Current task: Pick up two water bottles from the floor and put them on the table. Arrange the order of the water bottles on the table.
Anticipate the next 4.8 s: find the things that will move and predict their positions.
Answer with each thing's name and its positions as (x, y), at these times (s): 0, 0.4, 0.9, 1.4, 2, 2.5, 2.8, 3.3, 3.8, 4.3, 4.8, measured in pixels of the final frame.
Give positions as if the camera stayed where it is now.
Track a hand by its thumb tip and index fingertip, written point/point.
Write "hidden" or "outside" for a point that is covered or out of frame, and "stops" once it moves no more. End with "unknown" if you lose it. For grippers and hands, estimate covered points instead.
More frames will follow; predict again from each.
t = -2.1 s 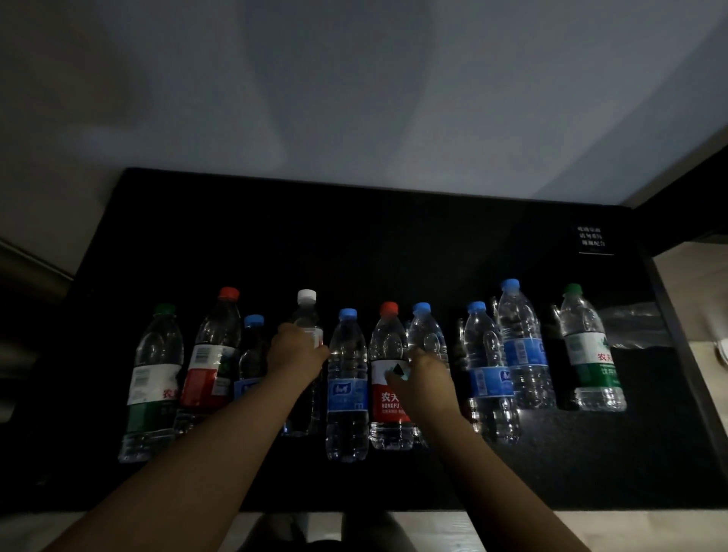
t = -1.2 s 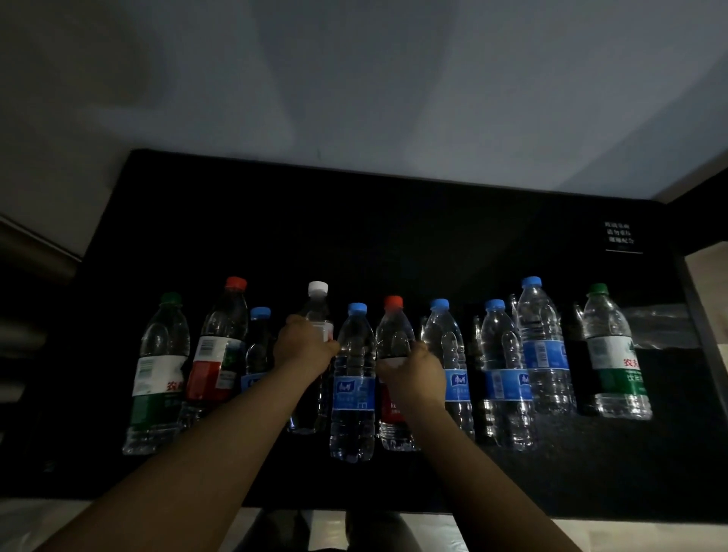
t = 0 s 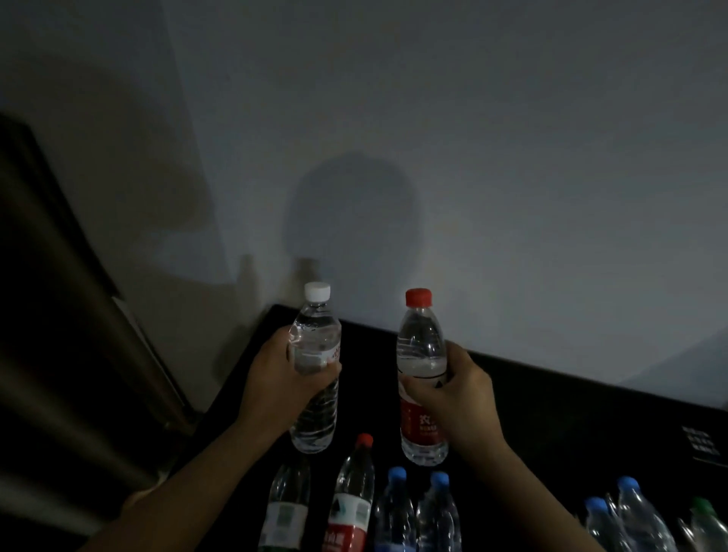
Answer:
white-capped clear water bottle: (315, 369) (307, 314) (312, 286) (309, 294) stops
red-capped water bottle: (422, 378) (405, 326) (397, 311) (377, 292) (350, 287) (343, 297) (344, 299) stops
left hand: (338, 368)/(319, 339) (328, 316)/(300, 294) (327, 288)/(303, 280) (325, 301)/(302, 293) (324, 299)/(301, 286) (323, 302)/(299, 287) (324, 302)/(299, 288) (321, 316)/(289, 294) (330, 413)/(324, 384) (361, 517)/(355, 477) (362, 545)/(346, 498)
right hand: (403, 381)/(420, 350) (390, 329)/(406, 306) (384, 317)/(398, 293) (366, 295)/(380, 277) (341, 287)/(353, 272) (334, 300)/(347, 284) (333, 304)/(348, 285) (351, 328)/(366, 309) (377, 418)/(381, 393) outside/(426, 523) outside/(448, 531)

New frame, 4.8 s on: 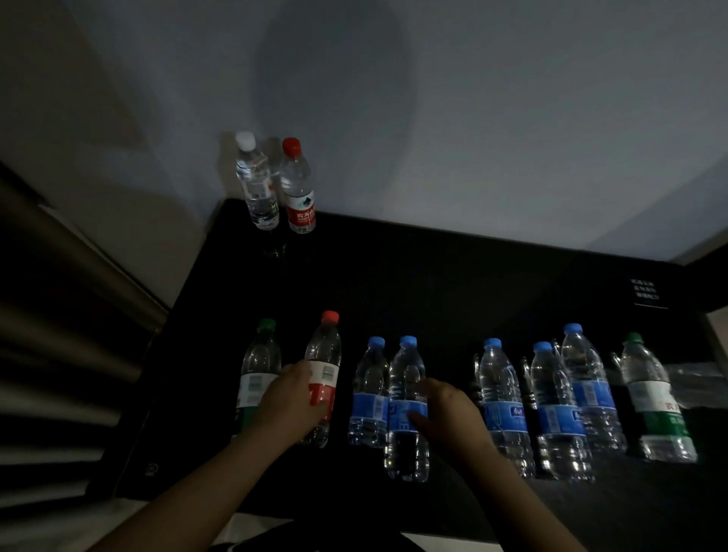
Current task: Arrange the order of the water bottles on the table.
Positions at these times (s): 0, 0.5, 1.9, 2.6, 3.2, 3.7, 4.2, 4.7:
red-capped water bottle: (320, 379) (316, 380) (162, 443) (169, 429) (286, 320) (337, 246) (336, 208) (337, 213)
green-capped water bottle: (258, 385) (258, 385) (256, 395) (277, 379) (389, 298) (452, 253) (433, 231) (422, 224)
left hand: (330, 398)/(314, 364) (339, 396)/(309, 366) (145, 465)/(100, 455) (157, 448)/(115, 426) (292, 335)/(266, 294) (360, 255)/(338, 231) (360, 210)/(332, 187) (359, 211)/(332, 192)
right hand: (408, 408)/(407, 379) (431, 409)/(434, 393) (241, 390)/(265, 360) (251, 381)/(280, 345) (370, 293)/(395, 249) (438, 250)/(468, 206) (419, 228)/(443, 191) (408, 221)/(431, 185)

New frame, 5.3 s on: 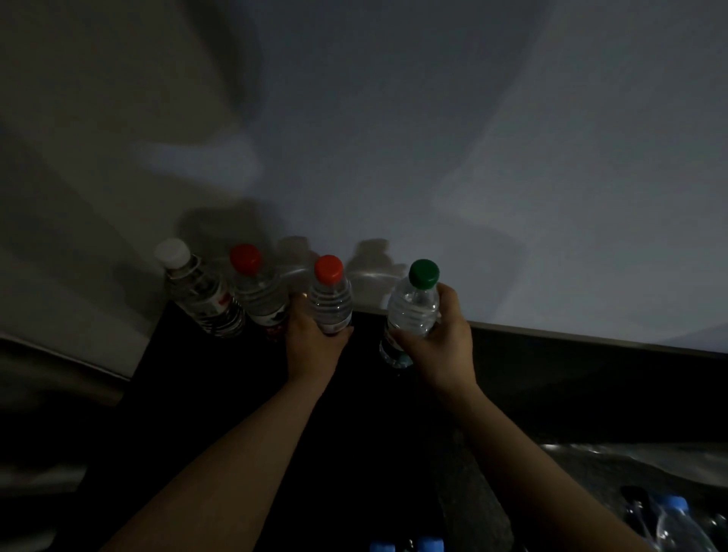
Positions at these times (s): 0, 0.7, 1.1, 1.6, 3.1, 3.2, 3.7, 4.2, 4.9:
green-capped water bottle: (411, 314) (391, 302) (383, 301) stops
blue-capped water bottle: (684, 530) (684, 530) (684, 530) (684, 530) (684, 530) (684, 530) outside outside outside
left hand: (355, 325)/(319, 294) (356, 325)/(325, 300) (350, 356)/(319, 333) (417, 499)/(404, 467) outside outside outside outside outside
right hand: (391, 326)/(418, 286) (370, 313)/(399, 274) (401, 347)/(430, 306) (514, 513)/(525, 470) outside outside outside outside outside

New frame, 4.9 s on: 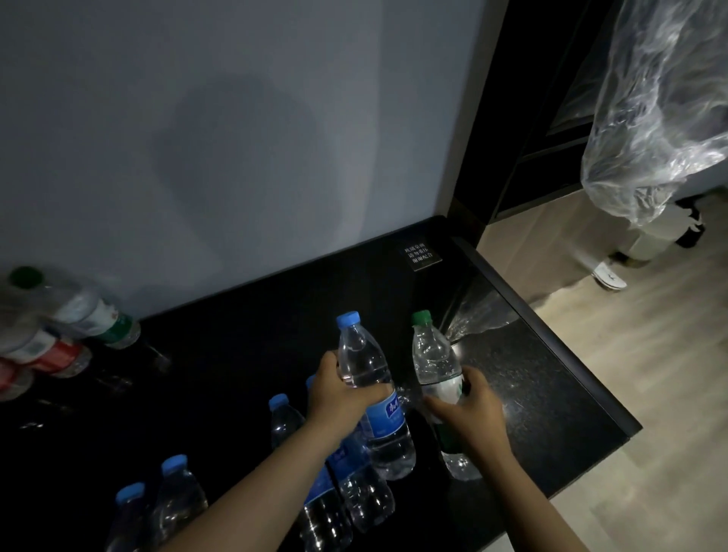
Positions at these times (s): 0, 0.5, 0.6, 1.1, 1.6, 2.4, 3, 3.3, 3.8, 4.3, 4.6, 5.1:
green-capped water bottle: (442, 393) (322, 362) (282, 362) (142, 349) (111, 307) (123, 289) stops
blue-capped water bottle: (375, 395) (211, 404) (163, 410) outside outside outside (48, 416) (129, 356) (185, 280) (186, 270) stops
left hand: (391, 388)/(359, 360) (221, 400)/(173, 368) (172, 406)/(120, 376) (4, 452)/outside outside outside (65, 406)/(6, 400) (146, 351)/(95, 336) (201, 273)/(155, 265) (205, 267)/(161, 264) (206, 265)/(164, 261) (163, 379)/(141, 360)
right hand: (424, 398)/(448, 368) (297, 382)/(320, 334) (254, 385)/(275, 333) (113, 377)/(131, 328) (86, 325)/(108, 292) (92, 307)/(125, 276) (170, 351)/(188, 323) (231, 363)/(241, 339) (285, 353)/(294, 329) (294, 346)/(302, 325) (287, 347)/(296, 325) (252, 385)/(258, 351)

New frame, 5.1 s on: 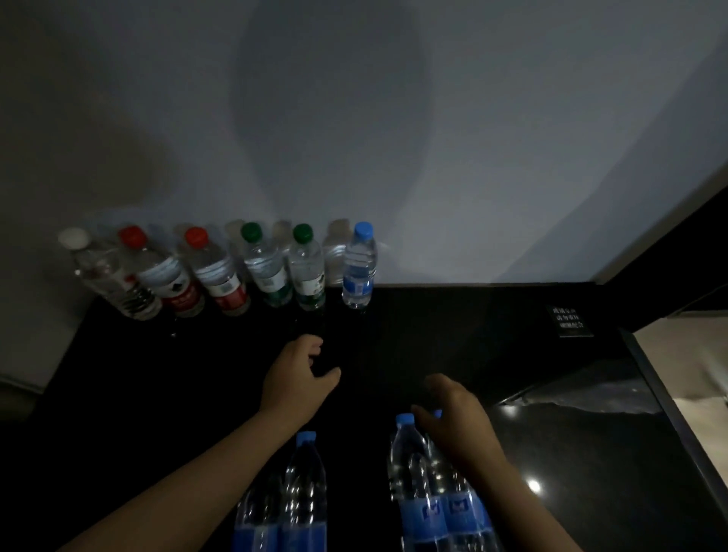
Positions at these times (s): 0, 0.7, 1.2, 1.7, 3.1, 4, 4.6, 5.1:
blue-capped water bottle: (304, 501) (304, 501) (304, 501) (309, 526) (353, 398) (327, 347) (326, 335) (349, 329)
blue-capped water bottle: (417, 495) (417, 495) (417, 495) (415, 495) (463, 396) (405, 268) (398, 260) (399, 268)
left hand: (339, 367)/(322, 340) (278, 539)/(267, 497) (318, 549)/(298, 497) (316, 534)/(299, 502) (371, 416)/(350, 370) (340, 354)/(318, 313) (338, 345)/(313, 305) (361, 341)/(340, 299)
right hand: (411, 405)/(419, 373) (363, 541)/(368, 502) (422, 525)/(427, 491) (390, 520)/(430, 472) (439, 411)/(468, 377) (389, 278)/(413, 255) (380, 275)/(406, 248) (396, 291)/(414, 267)

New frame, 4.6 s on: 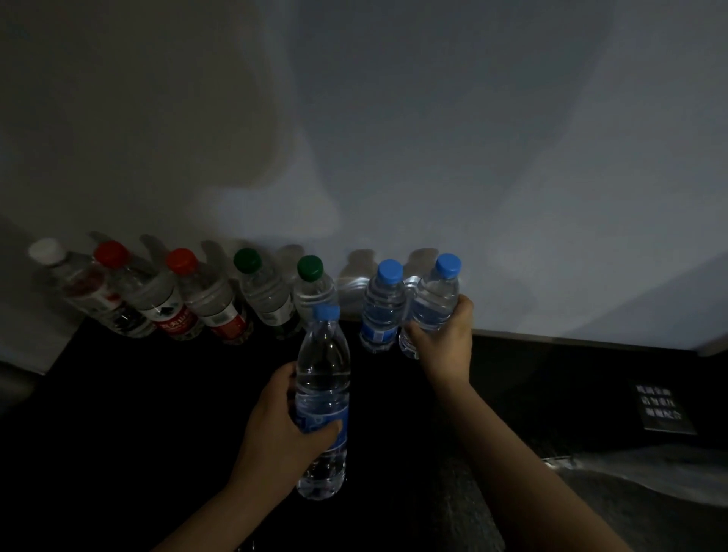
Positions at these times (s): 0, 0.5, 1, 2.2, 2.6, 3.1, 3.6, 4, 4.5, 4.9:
blue-capped water bottle: (323, 404) (353, 408) (424, 403) (504, 322) stops
left hand: (335, 425)/(310, 363) (365, 429)/(343, 366) (435, 438)/(423, 377) (515, 344)/(483, 301) (515, 345)/(487, 302) (502, 404)/(475, 362) outside/(446, 550) outside outside outside
right hand: (405, 324)/(443, 292) (423, 350)/(450, 319) (501, 439)/(524, 400) (561, 500)/(577, 472) (549, 493)/(570, 465) (551, 521)/(573, 486) outside outside outside outside

